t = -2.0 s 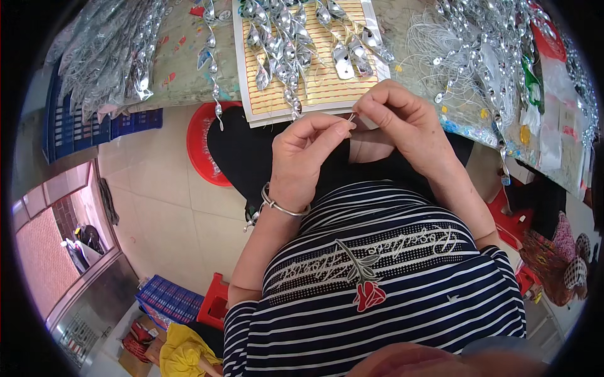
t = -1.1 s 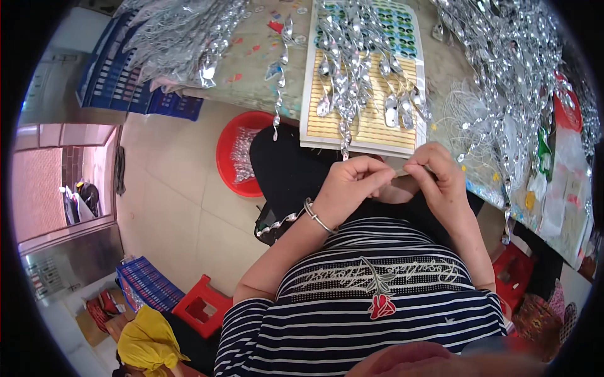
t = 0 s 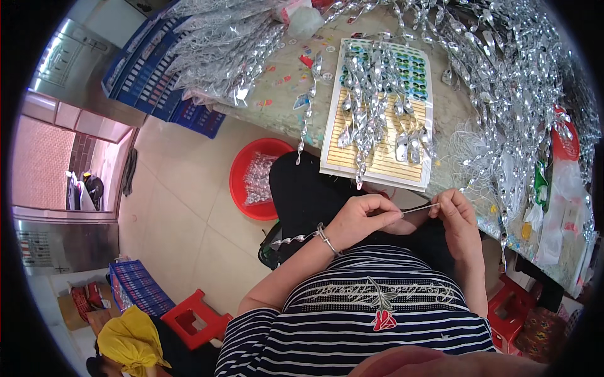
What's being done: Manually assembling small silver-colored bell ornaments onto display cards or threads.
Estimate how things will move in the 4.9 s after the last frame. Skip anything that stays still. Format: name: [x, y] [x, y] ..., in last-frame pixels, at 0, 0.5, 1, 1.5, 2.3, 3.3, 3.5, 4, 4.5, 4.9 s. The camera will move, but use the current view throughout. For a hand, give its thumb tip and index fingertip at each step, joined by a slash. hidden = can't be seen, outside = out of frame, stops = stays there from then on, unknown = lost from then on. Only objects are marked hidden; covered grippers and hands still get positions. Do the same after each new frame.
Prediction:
silver twisted spiral ornament: [294, 239] [294, 248] [294, 250] [293, 248] [300, 243] [308, 246] stops
thin silver thread: [420, 208] [413, 209] [412, 214] [409, 211] [401, 203] [395, 201] [396, 205] [393, 210] [390, 201] [391, 203]
left hand: [394, 217]/[397, 214] [393, 217]/[397, 212] [392, 217]/[395, 211] [389, 217]/[392, 212] [387, 212]/[388, 208] [390, 209]/[392, 210] [390, 210]/[390, 213] [389, 213]/[389, 213] stops
right hand: [445, 198]/[440, 205] [435, 203]/[429, 208] [437, 209]/[431, 218] [433, 206]/[425, 213] [413, 206]/[408, 207] [402, 217]/[404, 213] [404, 210]/[402, 212] [397, 204]/[395, 208] [404, 208]/[401, 207] [399, 210]/[399, 205]

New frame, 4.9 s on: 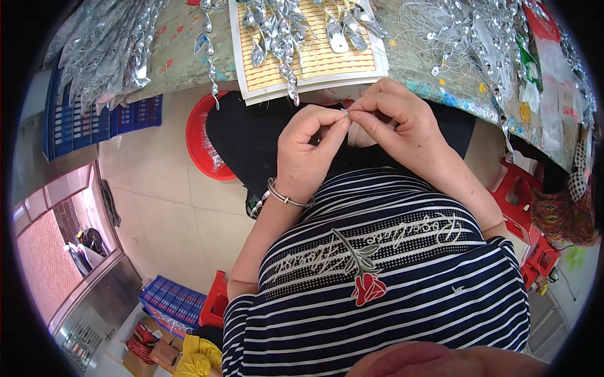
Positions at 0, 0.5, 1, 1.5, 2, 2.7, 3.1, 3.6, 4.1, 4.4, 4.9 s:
thin silver thread: [345, 112] [352, 118] [354, 121] [362, 124] [360, 127] [361, 127] [360, 127] [361, 130] [361, 124] stops
left hand: [345, 123]/[344, 121] [347, 129]/[347, 126] [352, 129]/[356, 131] [358, 129]/[361, 129] [360, 134]/[361, 135] [360, 135]/[359, 135] [360, 135]/[360, 135] [358, 137]/[358, 137] [359, 132]/[360, 129] stops
right hand: [360, 118]/[357, 111] [361, 124]/[361, 117] [362, 124]/[365, 122] [365, 127]/[370, 125] [365, 127]/[368, 127] [365, 129]/[366, 127] [365, 128]/[367, 128] stops

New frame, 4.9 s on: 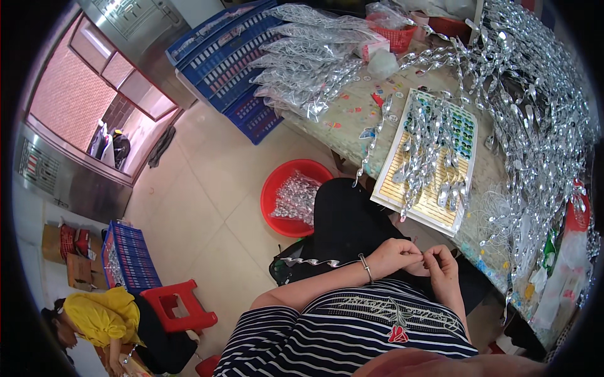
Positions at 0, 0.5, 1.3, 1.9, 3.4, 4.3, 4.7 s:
silver twisted spiral ornament: [313, 262] [315, 261] [319, 260] [321, 260] [348, 260] [388, 115] [399, 120]
left hand: [419, 258]/[419, 259] [418, 259]/[418, 258] [417, 258]/[414, 255] [415, 260]/[416, 259] [399, 267]/[404, 263] [379, 138]/[376, 137] [390, 141]/[390, 123]
right hand: [426, 257]/[427, 257] [427, 257]/[426, 257] [426, 256]/[425, 257] [426, 257]/[424, 257] [466, 239]/[462, 244] [469, 222]/[462, 221] [502, 209]/[495, 209]

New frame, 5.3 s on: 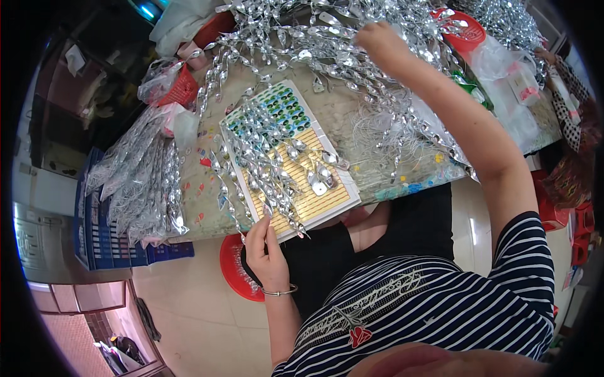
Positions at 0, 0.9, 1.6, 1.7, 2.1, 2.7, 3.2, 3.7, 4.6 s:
silver twisted spiral ornament: hidden [322, 221] [331, 220] [334, 221] [334, 225] [323, 220] [316, 217] [318, 218] [333, 233]
thin silver thread: hidden hidden hidden hidden [361, 155] [342, 176] [321, 215] [323, 214] [335, 225]
left hand: [269, 229]/[266, 218] [312, 217]/[309, 192] [325, 233]/[334, 228] [327, 234]/[337, 228] [328, 238]/[338, 230] [319, 232]/[315, 211] [317, 233]/[313, 210] [318, 234]/[317, 212] [334, 252]/[333, 226]
right hand: [368, 46]/[360, 44] [320, 199]/[320, 211] [363, 161]/[360, 156] [362, 160]/[360, 155] [363, 152]/[363, 147] [349, 169]/[348, 169] [334, 218]/[332, 216] [335, 216]/[334, 215] [339, 218]/[337, 223]

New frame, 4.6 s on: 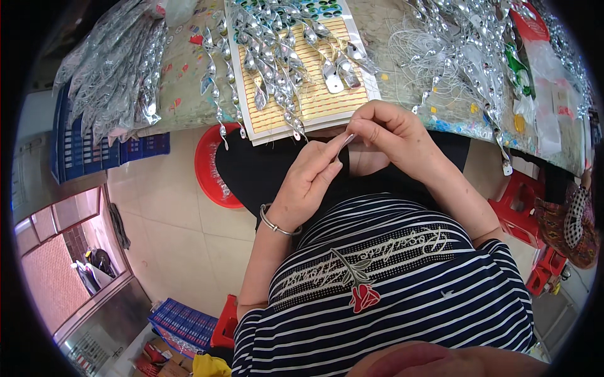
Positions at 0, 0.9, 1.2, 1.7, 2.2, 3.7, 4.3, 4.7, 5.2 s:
silver twisted spiral ornament: [344, 142] [343, 182] [266, 224] [259, 229] [261, 228] [265, 233] stops
thin silver thread: [350, 133] [354, 163] [358, 170] [345, 170] [351, 146] [358, 152] [353, 161] [348, 150] [353, 149]
left hand: [337, 168]/[345, 135] [347, 166]/[350, 162] [337, 181]/[341, 180] [329, 172]/[332, 167] [338, 162]/[342, 158] [352, 165]/[353, 163] [354, 169]/[355, 165] [347, 157]/[351, 153] [345, 158]/[350, 156]
right hand: [358, 126]/[352, 132] [344, 150]/[337, 150] [373, 153]/[375, 149] [372, 151]/[373, 151] [361, 132]/[363, 133] [359, 141]/[355, 143] [356, 157]/[356, 154] [356, 145]/[351, 146] [361, 143]/[355, 142]

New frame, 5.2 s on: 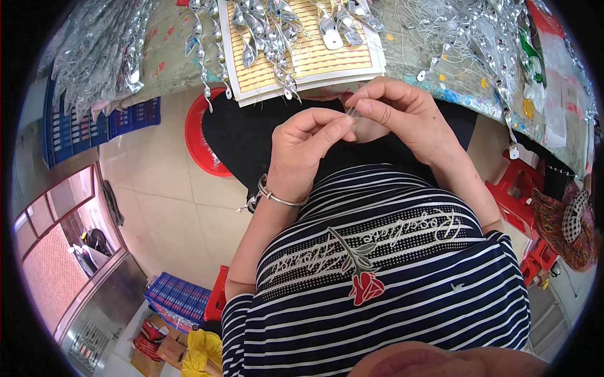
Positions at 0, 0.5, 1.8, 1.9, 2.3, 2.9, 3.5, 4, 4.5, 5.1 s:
thin silver thread: [352, 111] [352, 120] [351, 113] [353, 115] [367, 114] [375, 105] [341, 109] [342, 109] [351, 120] [341, 112]
left hand: [342, 120]/[348, 119] [342, 124]/[348, 123] [341, 122]/[347, 121] [343, 124]/[349, 122] [355, 133]/[357, 123] [346, 125]/[348, 116] [337, 120]/[344, 117] [337, 120]/[343, 117] [346, 128]/[348, 129] [343, 126]/[344, 122]
right hand: [362, 104]/[354, 104] [359, 111]/[359, 114] [370, 103]/[356, 106] [368, 106]/[354, 108] [379, 107]/[380, 104] [405, 83]/[398, 100] [357, 133]/[355, 124] [363, 121]/[364, 116] [353, 110]/[352, 114] [359, 120]/[358, 116]

